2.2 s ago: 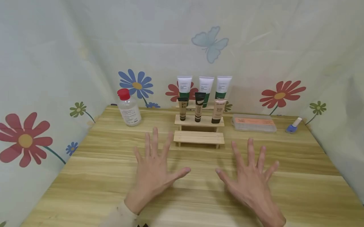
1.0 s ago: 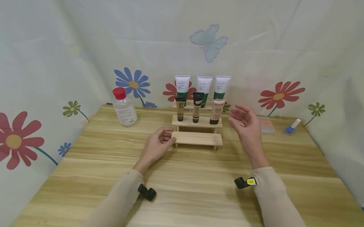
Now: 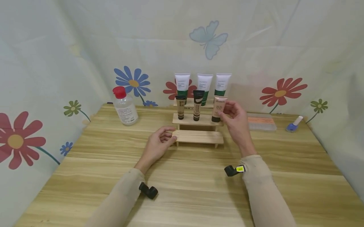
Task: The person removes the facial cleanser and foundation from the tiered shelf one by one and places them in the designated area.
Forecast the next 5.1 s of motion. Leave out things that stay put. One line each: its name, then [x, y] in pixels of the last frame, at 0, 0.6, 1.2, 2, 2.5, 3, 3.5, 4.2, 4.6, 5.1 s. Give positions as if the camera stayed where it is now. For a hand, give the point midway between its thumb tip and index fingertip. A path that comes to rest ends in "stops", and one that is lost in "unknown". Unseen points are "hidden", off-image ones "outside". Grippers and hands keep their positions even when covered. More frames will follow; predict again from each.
pink BB cream tube: [218, 109] [256, 101] [300, 109] [303, 143] [297, 146] [297, 148] stops
right hand: [216, 107] [252, 99] [296, 107] [297, 138] [293, 141] [295, 142] [297, 141] [301, 124] [264, 108] [219, 102]

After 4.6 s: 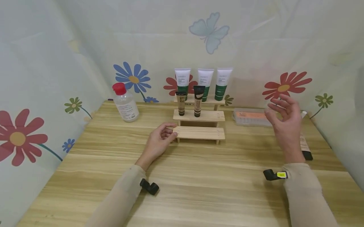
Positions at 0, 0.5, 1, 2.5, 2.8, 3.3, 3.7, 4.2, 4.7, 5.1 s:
black and beige concealer tube: [198, 102] [198, 102] [198, 102] [204, 95] [217, 92] [251, 89] [282, 90] [302, 96] [295, 115] [282, 132]
right hand: [266, 104] [220, 98] [201, 102] [200, 98] [212, 95] [244, 91] [274, 93] [293, 98] [287, 116] [276, 131]

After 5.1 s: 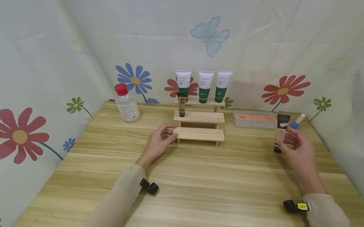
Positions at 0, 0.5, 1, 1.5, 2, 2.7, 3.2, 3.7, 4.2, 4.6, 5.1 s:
black and beige concealer tube: [281, 134] [276, 140] [272, 142] [272, 144] [272, 144] [266, 142] stops
right hand: [275, 133] [272, 138] [269, 141] [269, 141] [274, 139] [260, 120] [224, 107] [200, 101] [184, 101] [179, 102] [180, 103]

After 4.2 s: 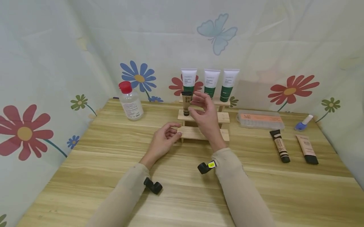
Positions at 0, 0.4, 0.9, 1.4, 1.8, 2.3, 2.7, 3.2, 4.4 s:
small tan foundation tube: [187, 103] [186, 104] [187, 103] [197, 98] [223, 97] [259, 103] [268, 112] [262, 133] [256, 143]
right hand: [188, 100] [184, 101] [184, 102] [194, 97] [220, 97] [253, 102] [264, 111] [257, 130] [250, 137]

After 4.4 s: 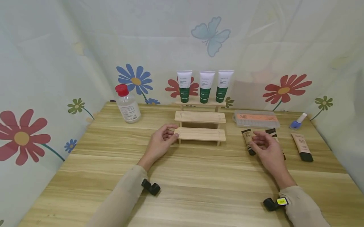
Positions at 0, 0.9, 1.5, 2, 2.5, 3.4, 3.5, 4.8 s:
white and green cleanser tube: [223, 86] [223, 86] [223, 86] [223, 86] [222, 86] [234, 91] [236, 93] [282, 117]
right hand: [246, 136] [251, 135] [245, 112] [225, 89] [219, 87] [230, 94] [232, 95] [278, 117]

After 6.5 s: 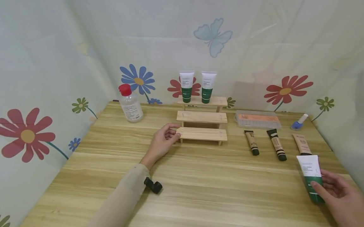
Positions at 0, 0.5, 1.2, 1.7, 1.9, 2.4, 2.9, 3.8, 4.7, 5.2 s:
white and green cleanser tube: [208, 87] [208, 87] [208, 87] [208, 87] [208, 87] [208, 87] [208, 87] [208, 87] [222, 97] [231, 98]
right hand: [309, 172] [310, 175] [319, 173] [318, 152] [299, 135] [244, 99] [217, 88] [206, 88] [218, 98] [227, 100]

